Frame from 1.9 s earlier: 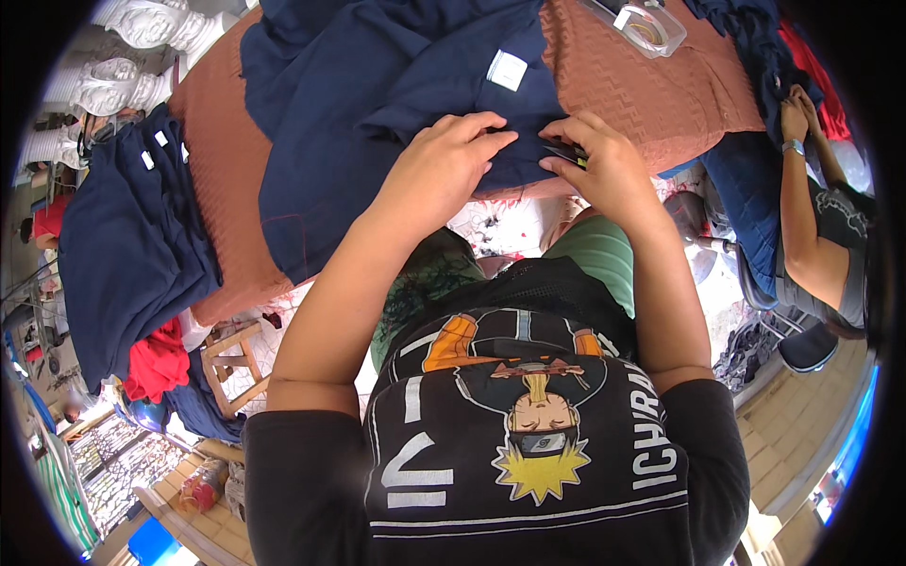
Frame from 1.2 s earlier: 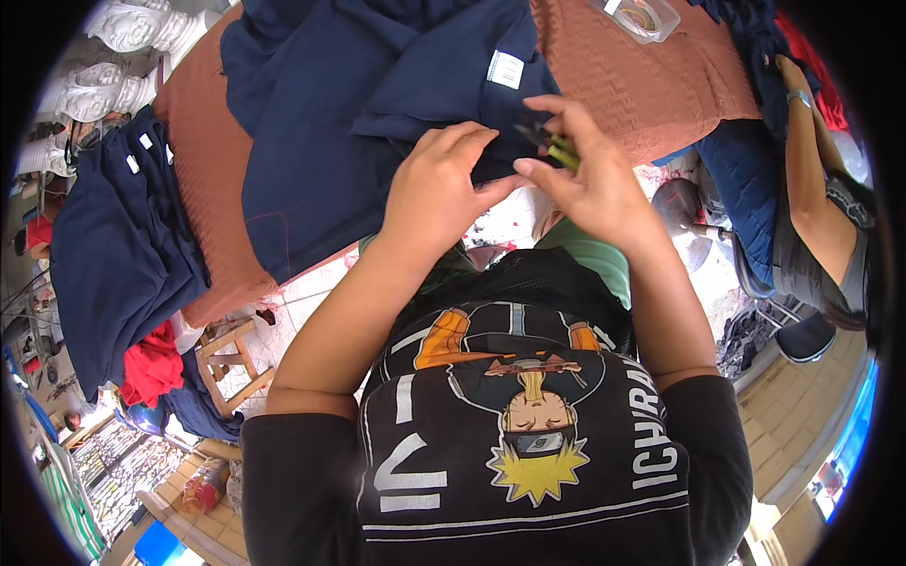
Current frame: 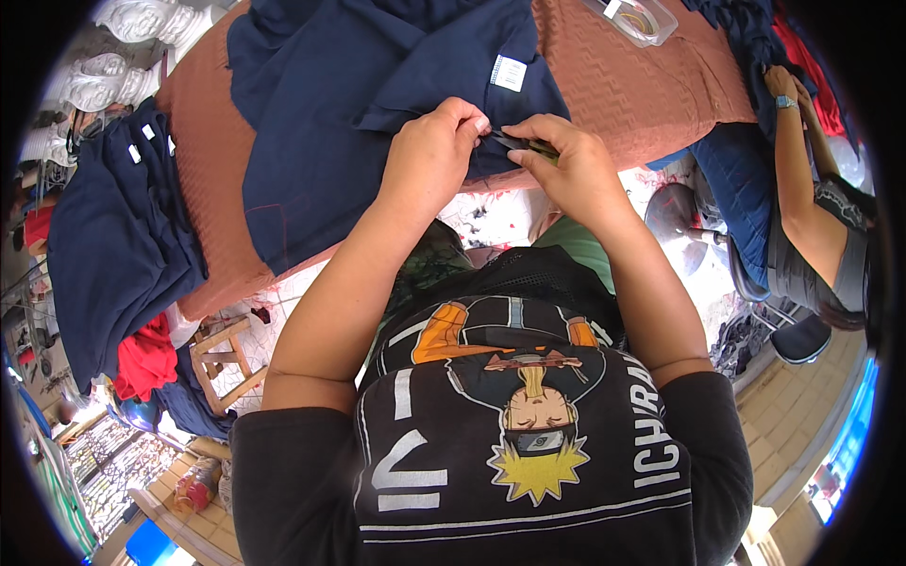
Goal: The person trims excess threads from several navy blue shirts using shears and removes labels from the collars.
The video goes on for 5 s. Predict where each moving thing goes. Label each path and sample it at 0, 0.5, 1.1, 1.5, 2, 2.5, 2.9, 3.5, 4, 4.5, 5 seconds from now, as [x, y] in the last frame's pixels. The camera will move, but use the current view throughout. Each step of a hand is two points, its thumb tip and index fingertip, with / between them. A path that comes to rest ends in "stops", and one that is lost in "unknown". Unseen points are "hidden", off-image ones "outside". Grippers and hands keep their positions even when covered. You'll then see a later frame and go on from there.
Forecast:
thread snips with yellow-green handle: [527, 144] [563, 135] [524, 150] [531, 130] [571, 150] [579, 127] [579, 129] [525, 108] [529, 129] [520, 128] [516, 129]
left hand: [480, 121]/[473, 121] [435, 196]/[425, 195] [474, 167]/[462, 157] [463, 207]/[456, 204] [437, 118]/[453, 100] [511, 122]/[508, 102] [498, 109]/[493, 105] [501, 135]/[478, 121] [472, 99]/[470, 101] stops
right hand: [514, 153]/[511, 133] [547, 143]/[545, 117] [512, 158]/[510, 139] [521, 140]/[518, 118] [558, 151]/[554, 131] [550, 122]/[553, 117] [550, 123]/[552, 117] [514, 114]/[517, 87] [518, 132]/[513, 115] [511, 130]/[506, 118] [509, 132]/[506, 116]

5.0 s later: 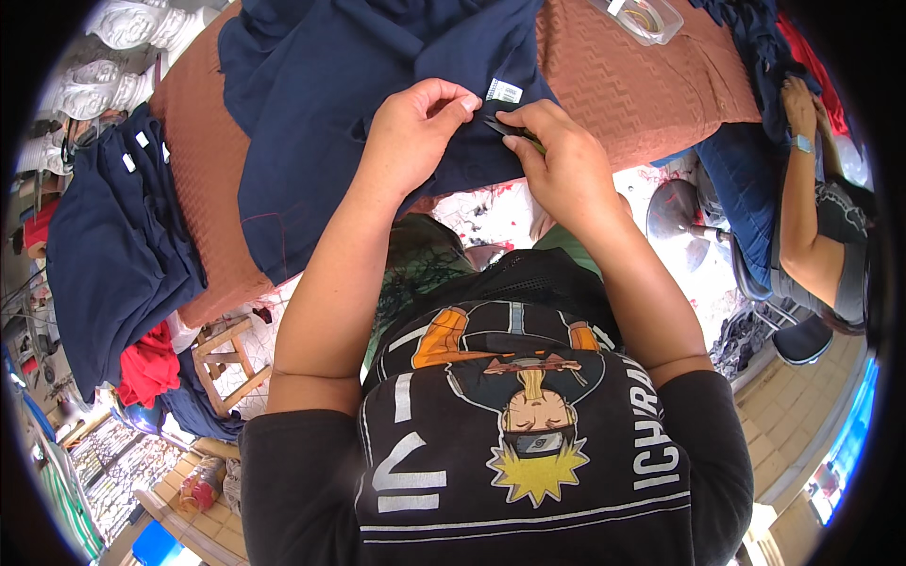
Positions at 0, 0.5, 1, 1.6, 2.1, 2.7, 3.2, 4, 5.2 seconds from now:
navy blue shirt: [361, 92] [361, 92] [361, 93] [380, 78] [380, 78] [417, 89] [391, 99] [384, 43] [378, 52]
thread snips with yellow-green handle: [517, 133] [514, 132] [524, 130] [562, 88] [584, 81] [762, 91] [650, 61] [357, 114] [360, 121]
left hand: [471, 101]/[471, 104] [472, 101]/[471, 104] [465, 88]/[470, 94] [424, 221]/[423, 210] [385, 245]/[383, 204] [321, 128]/[295, 94] [257, 134]/[247, 143] [314, 137]/[316, 124] [328, 161]/[322, 147]
right hand: [510, 136]/[507, 120] [507, 136]/[504, 119] [512, 134]/[508, 118] [543, 97]/[542, 66] [555, 92]/[556, 58] [751, 63]/[757, 55] [631, 69]/[639, 57] [350, 127]/[340, 108] [354, 129]/[346, 119]

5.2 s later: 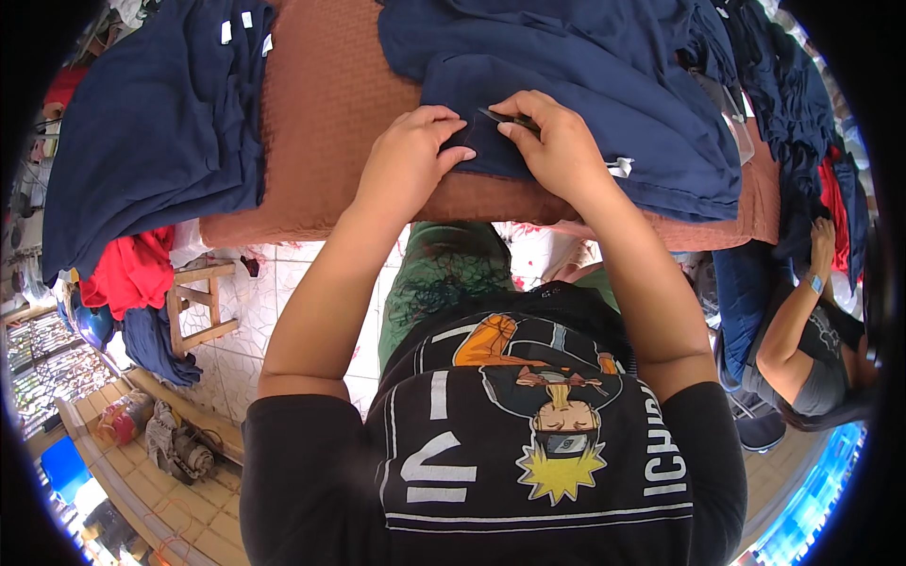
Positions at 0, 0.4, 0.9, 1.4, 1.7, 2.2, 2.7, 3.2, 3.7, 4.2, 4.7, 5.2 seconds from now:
navy blue shirt: [573, 78] [566, 80] [566, 83] [577, 70] [560, 74] [563, 79] [567, 92] [571, 90] [575, 92] [583, 87] [598, 107] [608, 113]
thread snips with yellow-green handle: [512, 120] [514, 128] [500, 132] [556, 103] [578, 114] [588, 120] [589, 177] [573, 184] [575, 185] [661, 144] [700, 164] [600, 188]
left hand: [464, 139]/[462, 123] [458, 125]/[450, 124] [456, 118]/[449, 118] [445, 207]/[432, 195] [491, 110]/[477, 94] [516, 179]/[509, 169] [465, 192]/[461, 205] [529, 154]/[525, 147] [529, 162]/[529, 148] [465, 123]/[481, 76] [518, 162]/[523, 155] [547, 169]/[543, 164]
right hand: [504, 125]/[498, 111] [504, 135]/[499, 120] [501, 139]/[494, 122] [549, 112]/[548, 93] [568, 119]/[570, 98] [575, 125]/[577, 104] [576, 180]/[574, 155] [568, 193]/[569, 176] [570, 192]/[568, 177] [648, 141]/[648, 121] [674, 171]/[684, 149] [586, 193]/[584, 178]

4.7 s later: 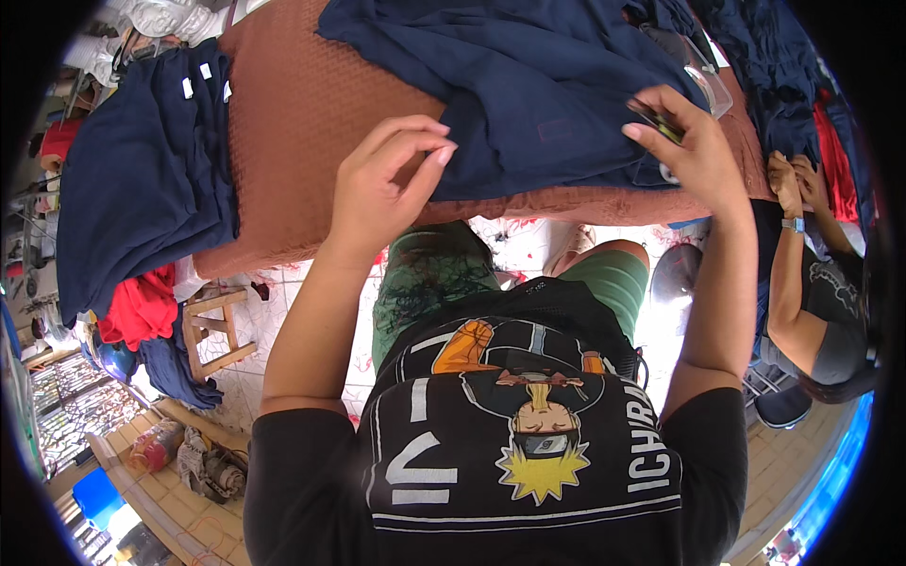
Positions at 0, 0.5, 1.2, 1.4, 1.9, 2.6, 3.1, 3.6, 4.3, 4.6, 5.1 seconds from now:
navy blue shirt: [531, 85] [547, 88] [536, 85] [531, 62] [524, 81] [507, 81] [531, 95] [539, 97] [546, 101] [547, 98] [561, 98]
thread snips with yellow-green handle: [657, 120] [550, 169] [573, 160] [620, 144] [617, 162] [728, 138] [667, 114] [565, 158] [562, 163] [563, 170] [628, 137]
left hand: [448, 159]/[452, 152] [490, 160]/[488, 155] [476, 185]/[471, 166] [430, 113]/[426, 106] [358, 84]/[381, 70] [302, 81]/[321, 66] [468, 131]/[474, 112] [513, 153]/[508, 144] [511, 143]/[506, 147] [509, 144]/[507, 149] [344, 126]/[416, 206]
right hand: [628, 134]/[637, 108] [535, 176]/[531, 161] [553, 170]/[554, 132] [600, 142]/[597, 118] [567, 171]/[576, 124] [689, 125]/[684, 108] [621, 104]/[644, 84] [547, 162]/[546, 148] [548, 171]/[545, 152] [551, 179]/[548, 160] [609, 141]/[611, 116]

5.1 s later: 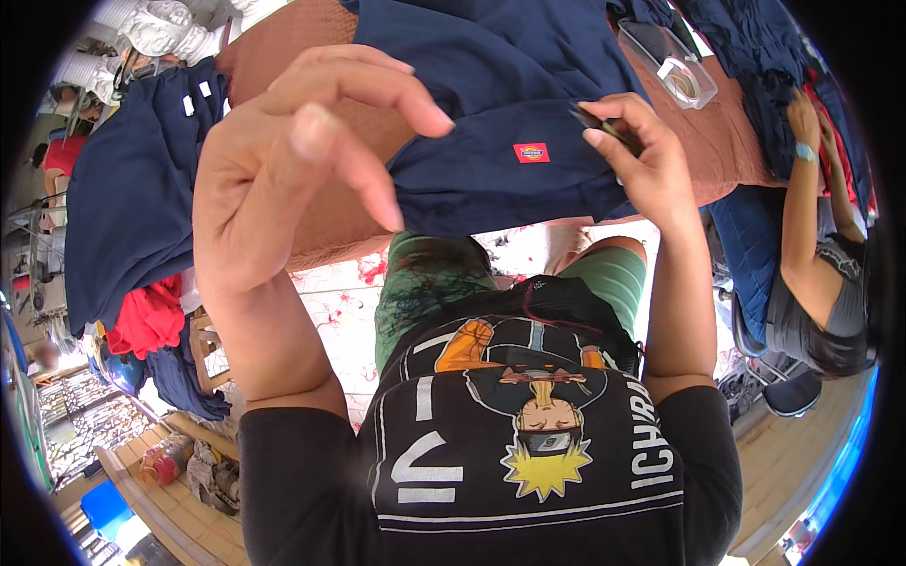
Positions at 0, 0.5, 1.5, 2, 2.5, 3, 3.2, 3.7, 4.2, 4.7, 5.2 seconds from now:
navy blue shirt: [503, 92] [509, 73] outside [428, 90] [414, 98] [415, 95] [414, 95] [415, 107] [416, 108] [432, 91] [408, 90]
thread snips with yellow-green handle: [606, 129] [747, 109] outside [626, 151] [570, 147] [573, 144] [575, 144] [585, 180] [543, 193] [615, 155] [576, 131]
left hand: [311, 134]/[390, 202] [301, 84]/[294, 73] [316, 154]/[328, 138] [384, 159]/[391, 140] [509, 169]/[507, 163] [511, 193]/[509, 173] [518, 196]/[508, 176] [511, 196]/[507, 189] [513, 199]/[510, 191] [493, 172]/[484, 166] [531, 131]/[532, 110]
right hand: [587, 135]/[587, 110] [736, 114]/[741, 91] outside [600, 144]/[592, 137] [560, 153]/[551, 130] [560, 151]/[554, 129] [562, 151]/[556, 129] [563, 185]/[572, 151] [541, 202]/[540, 183] [601, 156]/[594, 122] [553, 131]/[547, 118]

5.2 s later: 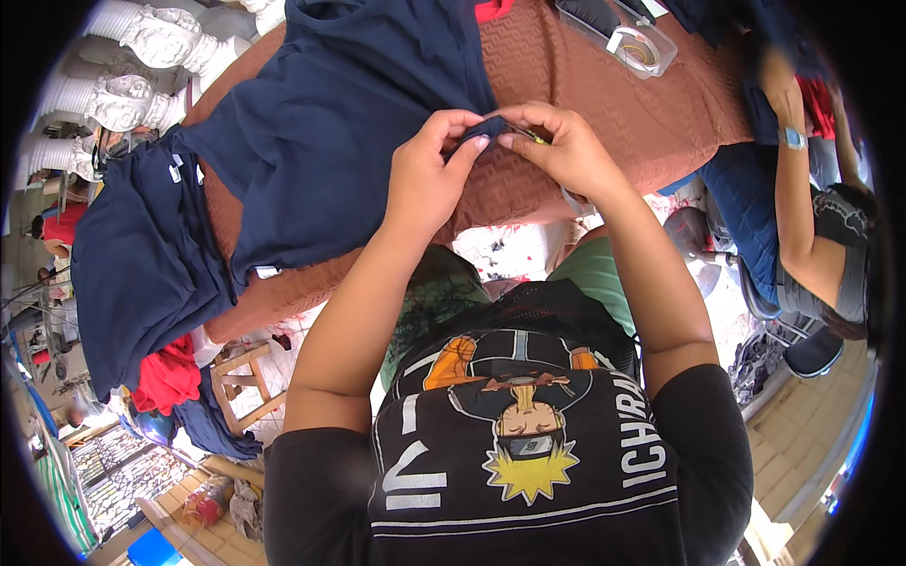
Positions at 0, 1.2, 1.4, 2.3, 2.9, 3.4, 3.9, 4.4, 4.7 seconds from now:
navy blue shirt: [347, 134] [354, 146] [357, 145] [361, 144] [363, 144] [360, 147] [359, 154] [358, 144] [361, 146]
thread snips with yellow-green handle: [527, 133] [541, 165] [547, 158] [546, 169] [520, 180] [536, 185] [594, 168] [559, 180] [531, 194]
left hand: [479, 144]/[477, 122] [476, 167]/[480, 165] [477, 165]/[482, 164] [481, 168]/[487, 170] [482, 170]/[488, 171] [465, 170]/[483, 178] [503, 218]/[508, 180] [481, 175]/[480, 168] [475, 171]/[481, 167]
right hand: [502, 139]/[494, 126] [508, 175]/[509, 153] [513, 159]/[519, 150] [542, 177]/[538, 158] [535, 191]/[528, 173] [536, 192]/[537, 169] [572, 170]/[579, 139] [539, 185]/[543, 163] [524, 198]/[524, 183]

